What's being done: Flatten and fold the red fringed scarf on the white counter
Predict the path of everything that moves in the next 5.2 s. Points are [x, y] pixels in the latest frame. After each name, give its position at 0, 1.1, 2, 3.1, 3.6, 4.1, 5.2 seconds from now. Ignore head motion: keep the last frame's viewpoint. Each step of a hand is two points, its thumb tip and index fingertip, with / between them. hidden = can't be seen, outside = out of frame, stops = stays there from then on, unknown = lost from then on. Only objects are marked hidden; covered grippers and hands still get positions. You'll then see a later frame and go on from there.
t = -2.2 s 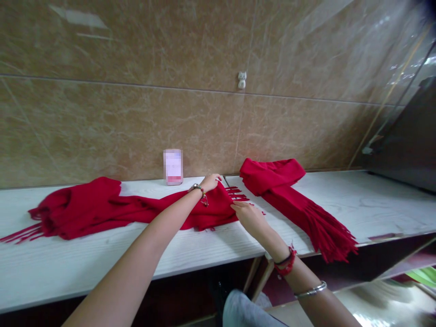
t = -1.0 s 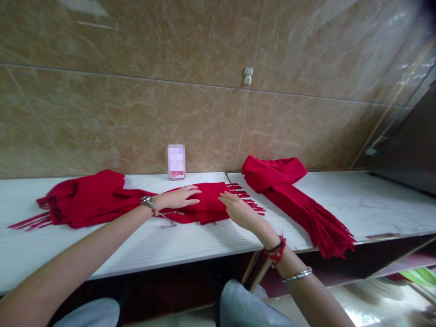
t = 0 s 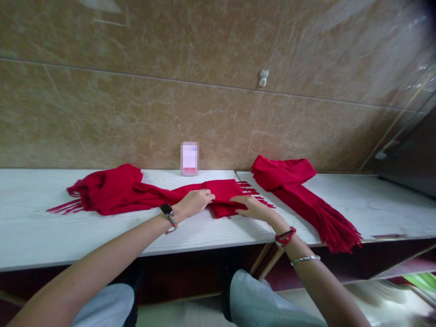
left hand: [210, 202]/[213, 204] [208, 216]/[219, 216] [231, 203]/[228, 191] [232, 206]/[226, 190] [239, 196]/[242, 188] [238, 195]/[243, 187] [229, 190]/[230, 185]
right hand: [237, 211]/[227, 202] [252, 211]/[244, 214] [239, 187]/[240, 181] [246, 200]/[245, 190] [245, 199]/[246, 190] [244, 194]/[243, 186] [234, 195]/[230, 188]

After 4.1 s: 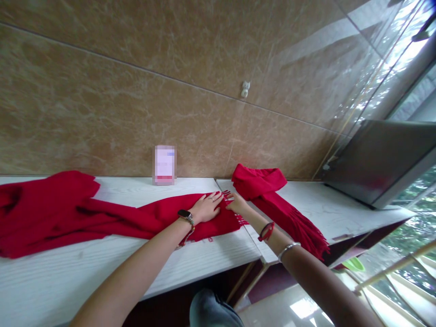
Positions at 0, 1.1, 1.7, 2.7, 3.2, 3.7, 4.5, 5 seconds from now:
red fringed scarf: [119, 219] [120, 221] [119, 218] [115, 218] [111, 220] [114, 221] [125, 224] [110, 223]
left hand: [220, 208]/[225, 198] [211, 203]/[211, 196] [204, 202]/[204, 194] unknown
right hand: [226, 206]/[224, 197] [216, 207]/[210, 199] [209, 203]/[206, 196] [203, 212]/[204, 201] [209, 233]/[199, 222] [210, 223]/[202, 221] [175, 219]/[178, 201] [156, 220]/[155, 209]

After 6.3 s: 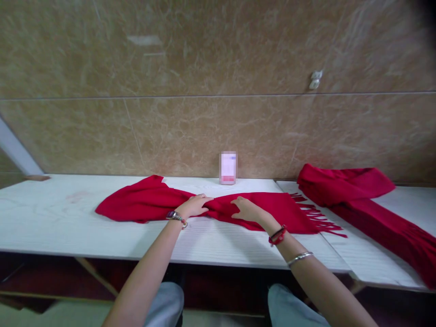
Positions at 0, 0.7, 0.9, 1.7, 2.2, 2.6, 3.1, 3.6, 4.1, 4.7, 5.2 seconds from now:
red fringed scarf: [194, 200] [200, 203] [201, 204] [202, 205] [198, 202] [198, 203] [195, 210] [196, 211] [197, 210] stops
left hand: [207, 208]/[214, 200] [225, 215]/[229, 214] [232, 217]/[235, 214] [244, 222]/[243, 214] [213, 201]/[218, 202] [169, 201]/[176, 203] [167, 214]/[177, 217] [200, 210]/[210, 211] [201, 229]/[203, 221] [192, 223]/[200, 221] [198, 213]/[200, 215]
right hand: [232, 216]/[230, 203] [252, 226]/[246, 222] [254, 224]/[248, 220] [254, 217]/[248, 217] [253, 216]/[250, 217] [254, 218]/[250, 217] [232, 222]/[225, 220] [231, 223]/[221, 221] [234, 227]/[221, 223] [235, 228]/[222, 225] [236, 218]/[229, 218]

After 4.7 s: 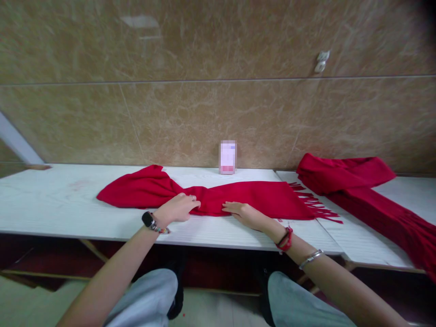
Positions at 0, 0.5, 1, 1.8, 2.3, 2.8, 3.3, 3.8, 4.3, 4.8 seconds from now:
left hand: [191, 209]/[198, 208] [197, 199]/[199, 202] [194, 202]/[200, 206] [193, 210]/[203, 212] [196, 209]/[205, 213] [195, 212]/[203, 212] [198, 213]/[199, 214] stops
right hand: [232, 214]/[220, 211] [234, 205]/[227, 205] [234, 213]/[223, 208] [240, 215]/[227, 209] [244, 211]/[231, 210] [230, 188]/[225, 189] [214, 193]/[211, 192] [214, 191]/[210, 192] [213, 192]/[210, 192] [214, 180]/[213, 180]

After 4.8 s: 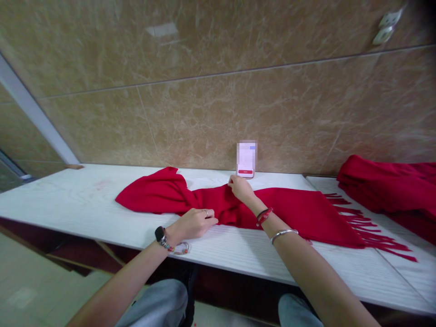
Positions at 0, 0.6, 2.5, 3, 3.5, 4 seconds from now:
red fringed scarf: [208, 201] [208, 202] [215, 206] [215, 202] [218, 200] [219, 202]
left hand: [213, 222]/[214, 224] [211, 221]/[214, 223] [227, 189]/[228, 187] [225, 184]/[215, 186] [271, 220]/[272, 205] [277, 223]/[288, 223]
right hand: [230, 184]/[229, 184] [228, 181]/[228, 181] [265, 206]/[259, 194] unknown

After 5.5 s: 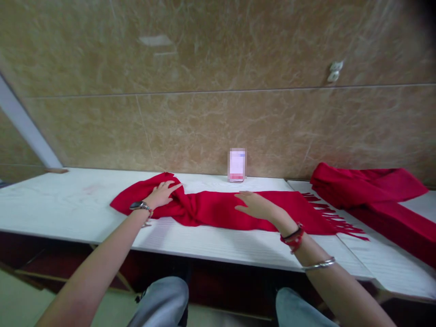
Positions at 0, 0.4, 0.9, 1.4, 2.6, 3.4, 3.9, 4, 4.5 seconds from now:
red fringed scarf: [203, 208] [194, 203] [196, 207] [201, 204] [206, 202] stops
left hand: [171, 197]/[184, 188] [161, 184]/[170, 181] [161, 209]/[172, 202] [198, 214]/[208, 211] unknown
right hand: [236, 209]/[233, 197] [217, 216]/[206, 211] [223, 220]/[207, 219] [240, 229]/[231, 213] [254, 215]/[249, 214] [272, 220]/[260, 216] [276, 234]/[261, 222] [273, 228]/[260, 215] [264, 222]/[260, 207]

